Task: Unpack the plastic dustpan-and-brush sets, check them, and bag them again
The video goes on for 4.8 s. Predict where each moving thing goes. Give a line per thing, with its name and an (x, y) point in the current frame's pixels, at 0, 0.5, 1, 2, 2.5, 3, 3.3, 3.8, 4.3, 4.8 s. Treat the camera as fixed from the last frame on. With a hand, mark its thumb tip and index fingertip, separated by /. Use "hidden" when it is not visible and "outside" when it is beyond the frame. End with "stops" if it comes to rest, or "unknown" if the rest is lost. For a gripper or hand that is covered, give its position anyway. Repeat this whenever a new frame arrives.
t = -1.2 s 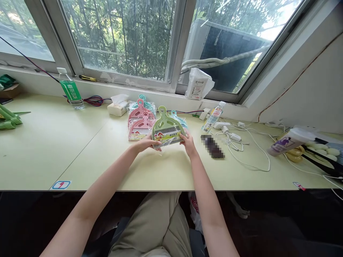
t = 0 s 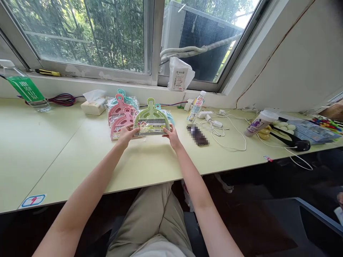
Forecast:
bagged green dustpan and brush set: (151, 121) (152, 124) (152, 125) (150, 117) (149, 115) (155, 108) stops
pink dustpan: (122, 124) (122, 124) (122, 124) (129, 126) (134, 129) (141, 123) (145, 124) (144, 121) (149, 125) (155, 119)
pink hand brush: (123, 125) (123, 125) (123, 125) (129, 126) (134, 131) (142, 124) (145, 124) (144, 122) (149, 124) (155, 120)
clear plastic bag: (121, 126) (121, 126) (121, 126) (129, 128) (134, 131) (141, 126) (145, 126) (145, 124) (150, 127) (156, 122)
yellow-green paper label strip: (117, 135) (117, 135) (117, 135) (130, 135) (133, 140) (140, 135) (146, 135) (148, 129) (153, 132) (158, 128)
left hand: (141, 128)/(139, 126) (146, 131)/(141, 126) (146, 131)/(143, 127) (117, 130)/(111, 123) (125, 131)/(117, 127) (133, 127)/(134, 119) (138, 130)/(140, 124) (138, 127)/(138, 123) (134, 122)/(136, 124) (139, 125)/(138, 126)
right hand: (163, 127)/(166, 125) (158, 131)/(162, 128) (157, 132)/(161, 128) unknown

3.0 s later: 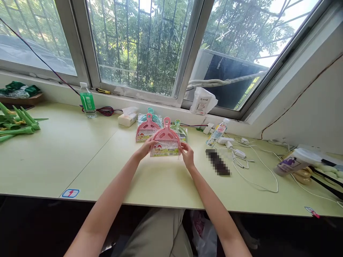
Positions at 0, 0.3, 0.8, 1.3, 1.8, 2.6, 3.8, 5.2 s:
pink dustpan: (166, 140) (169, 141) (169, 138) (172, 142) (178, 138) (180, 137) (182, 139) (174, 139)
pink hand brush: (166, 141) (169, 142) (169, 139) (173, 142) (178, 138) (180, 137) (181, 138) (174, 139)
clear plastic bag: (166, 143) (169, 143) (170, 141) (173, 145) (179, 141) (181, 139) (182, 141) (143, 138)
yellow-green paper label strip: (165, 151) (170, 153) (173, 147) (177, 150) (180, 147) (182, 146) (183, 146) (180, 148)
left hand: (159, 143)/(160, 135) (163, 146)/(164, 140) (163, 143)/(163, 139) (160, 138)/(161, 140) (164, 141)/(161, 141) (171, 150)/(167, 148) (168, 153)/(170, 156) (161, 137)/(158, 130)
right hand: (179, 147)/(179, 144) (179, 147)/(179, 145) (176, 147)/(176, 149) (178, 146)/(180, 148) (182, 145)/(183, 145) (184, 146)/(185, 142) (187, 147)/(187, 143) (182, 145)/(182, 144)

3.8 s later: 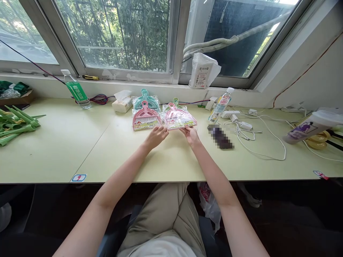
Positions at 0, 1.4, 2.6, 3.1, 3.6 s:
pink dustpan: (178, 118) (169, 118) (168, 141) (167, 138) (170, 130)
pink hand brush: (178, 117) (169, 118) (175, 137) (175, 136) (202, 128)
clear plastic bag: (178, 119) (136, 121) stops
yellow-green paper label strip: (180, 125) (175, 127) (212, 124) stops
left hand: (166, 134)/(168, 137) (155, 118)/(151, 111) (169, 128)/(174, 125) (167, 127)/(171, 124) (156, 125)/(160, 125)
right hand: (185, 125)/(185, 122) (179, 124)/(179, 123) (181, 125)/(178, 130) (181, 124)/(178, 131) (201, 117)/(198, 128)

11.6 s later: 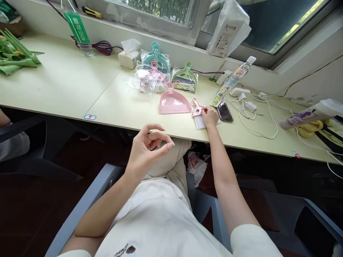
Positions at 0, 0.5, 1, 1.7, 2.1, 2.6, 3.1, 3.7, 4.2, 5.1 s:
pink dustpan: (174, 102) (174, 102) (174, 102) (174, 102) (174, 102) (174, 102) (174, 102) (174, 102) (173, 101) (177, 110)
pink hand brush: (199, 114) (199, 115) (199, 115) (199, 114) (199, 114) (199, 114) (199, 114) (198, 115) (197, 117) (180, 114)
left hand: (176, 142)/(164, 132) (181, 153)/(162, 131) (178, 150)/(159, 138) (181, 158)/(165, 137) (165, 155)/(172, 157) (178, 160)/(175, 160) (176, 157)/(174, 159) (172, 108)/(172, 109) (162, 87)/(168, 87) (173, 102)/(174, 105)
right hand: (204, 111)/(202, 111) (204, 111)/(203, 111) (204, 110)/(202, 111) (204, 111)/(203, 111) (205, 109)/(203, 111) (205, 108)/(204, 111) (205, 108)/(204, 111) (204, 109)/(203, 111) (197, 109)/(199, 110) (180, 104)/(183, 105)

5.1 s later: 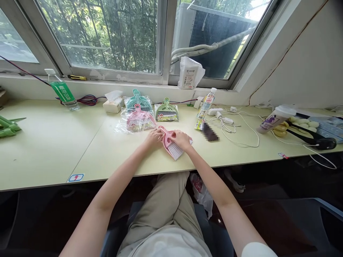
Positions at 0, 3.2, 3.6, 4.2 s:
pink hand brush: (171, 146) (170, 137) (167, 140) (171, 139)
yellow-green paper label strip: (200, 120) (200, 120) (199, 119) (191, 125)
left hand: (163, 137)/(164, 139) (164, 136)/(159, 128) (162, 134)/(157, 128) (167, 135)/(162, 125)

